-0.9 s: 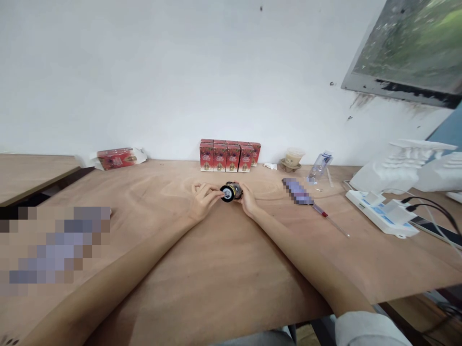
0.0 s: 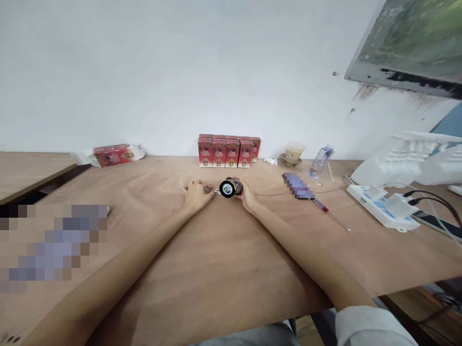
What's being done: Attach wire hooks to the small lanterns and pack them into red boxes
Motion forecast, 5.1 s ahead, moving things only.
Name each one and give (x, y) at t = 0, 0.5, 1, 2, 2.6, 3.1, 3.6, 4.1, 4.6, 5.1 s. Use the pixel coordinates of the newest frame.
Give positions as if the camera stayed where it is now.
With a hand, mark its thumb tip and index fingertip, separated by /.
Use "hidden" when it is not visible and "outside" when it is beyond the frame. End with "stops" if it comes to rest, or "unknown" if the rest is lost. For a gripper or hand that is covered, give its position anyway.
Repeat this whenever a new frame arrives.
left hand: (214, 190)/(213, 190) (217, 192)/(216, 191) (216, 190)/(217, 191) (222, 191)/(225, 191) (221, 190)/(225, 191) (223, 191)/(225, 189) (213, 184)/(212, 181) (221, 188)/(218, 190) (219, 181)/(217, 183) (225, 188)/(228, 187)

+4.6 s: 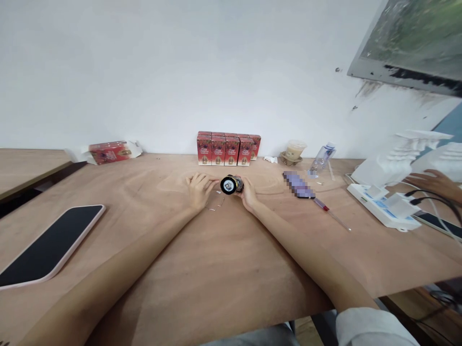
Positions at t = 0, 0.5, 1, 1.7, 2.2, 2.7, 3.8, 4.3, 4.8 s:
small black and gold lantern: (232, 185) (233, 184) (233, 184) (232, 186) (231, 186) (234, 183) (187, 177) (198, 175) (207, 187)
small white battery cover: hidden hidden hidden hidden hidden hidden (197, 200) (198, 200) (208, 188)
left hand: (218, 180)/(217, 182) (224, 187)/(227, 186) (225, 189)/(227, 188) (225, 188)/(226, 188) (224, 188)/(221, 179) (208, 187)/(211, 183) (193, 181)/(186, 169) (199, 181)/(199, 169) (210, 191)/(212, 179)
right hand: (241, 178)/(236, 177) (241, 178)/(236, 177) (241, 178)/(236, 177) (240, 177)/(236, 177) (241, 177)/(237, 177) (245, 178)/(240, 177) (224, 189)/(225, 187) (200, 205)/(196, 205) (213, 194)/(207, 192)

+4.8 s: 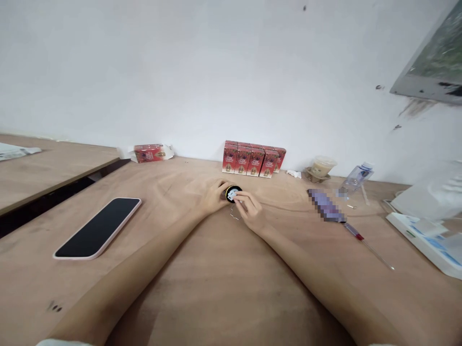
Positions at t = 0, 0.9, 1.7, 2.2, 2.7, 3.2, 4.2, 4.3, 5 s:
small black and gold lantern: (231, 193) (230, 190) (233, 195) (232, 196) (232, 195) (232, 197) (219, 180) (221, 183) (241, 185)
small white battery cover: (234, 195) (236, 191) (236, 197) (235, 197) (235, 196) (234, 198) (219, 180) (220, 183) hidden
left hand: (233, 197)/(236, 187) (234, 195)/(233, 184) (235, 201)/(234, 188) (235, 201)/(234, 190) (235, 200)/(233, 190) (235, 200)/(232, 191) (227, 185)/(216, 168) (230, 187)/(219, 172) (238, 190)/(236, 188)
right hand: (238, 202)/(232, 199) (242, 196)/(236, 195) (243, 196)/(237, 197) (241, 199)/(233, 201) (240, 197)/(236, 197) (237, 199)/(236, 199) (233, 201)/(236, 180) (237, 199)/(243, 178) (251, 185)/(251, 184)

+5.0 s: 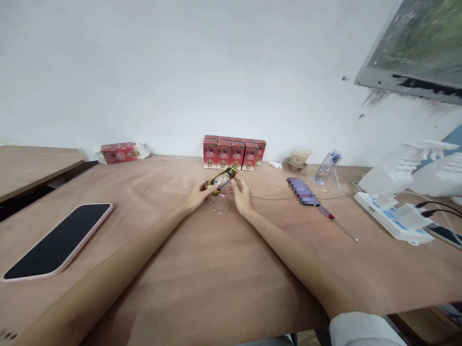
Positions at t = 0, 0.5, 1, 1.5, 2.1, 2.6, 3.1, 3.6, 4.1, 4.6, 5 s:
small black and gold lantern: (222, 180) (216, 179) (216, 178) (200, 169) (202, 171) (199, 173) (199, 173) (209, 176) stops
left hand: (218, 185)/(217, 183) (207, 176)/(216, 193) (217, 184)/(218, 189) (206, 176)/(208, 179) (211, 181)/(209, 178) (202, 174)/(210, 178) (204, 175)/(209, 179) (208, 174)/(217, 182) (210, 175)/(217, 182) (212, 177)/(214, 184) (211, 179)/(213, 184)
right hand: (232, 179)/(232, 178) (218, 189)/(220, 184) (230, 183)/(226, 185) (224, 196)/(224, 197) (224, 196)/(222, 197) (223, 192)/(222, 193) (218, 194)/(215, 197) (217, 193)/(215, 190) (221, 194)/(214, 190) (218, 198)/(210, 190) (217, 205)/(209, 192)

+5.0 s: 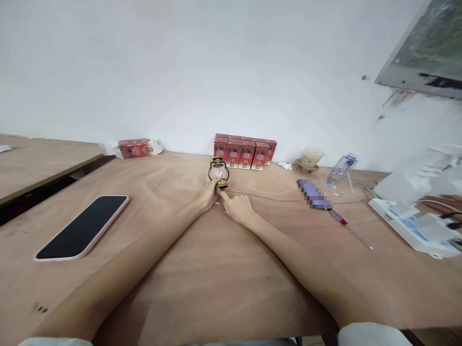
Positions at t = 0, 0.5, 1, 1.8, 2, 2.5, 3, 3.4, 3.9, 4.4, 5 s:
tiny white plastic tab: (217, 203) (217, 203) (217, 203) (217, 203) (217, 203) (217, 203) (217, 203) (217, 203) (218, 202) (221, 196) (231, 189)
left hand: (221, 177)/(223, 181) (230, 185)/(224, 186) unknown
right hand: (226, 203)/(218, 189) (227, 202)/(220, 191) (227, 204)/(220, 193) (227, 203)/(221, 194) (227, 204)/(221, 194) (226, 203)/(220, 191) (218, 204)/(221, 204) (219, 203)/(221, 203) (220, 203)/(221, 203) (226, 197)/(226, 196) (235, 196)/(233, 191)

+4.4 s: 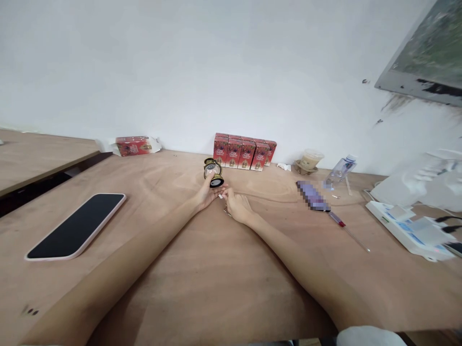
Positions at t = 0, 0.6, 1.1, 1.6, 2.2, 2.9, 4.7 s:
small black and gold lantern: (213, 173) (219, 175) (216, 177) (220, 180) (221, 180) (221, 181) (200, 164)
tiny white plastic tab: (221, 196) (231, 190) (230, 192) (232, 189) (233, 188) (233, 188) hidden
left hand: (214, 172)/(222, 182) (221, 174)/(225, 183) (223, 178)/(223, 177) (228, 184)/(214, 175) (232, 186)/(217, 176) (231, 185)/(216, 176) (206, 172)/(195, 167)
right hand: (225, 197)/(225, 196) (235, 197)/(233, 192) (233, 196)/(233, 194) (235, 192)/(236, 192) (235, 189)/(234, 191) (235, 189)/(235, 189) (221, 208)/(217, 210)

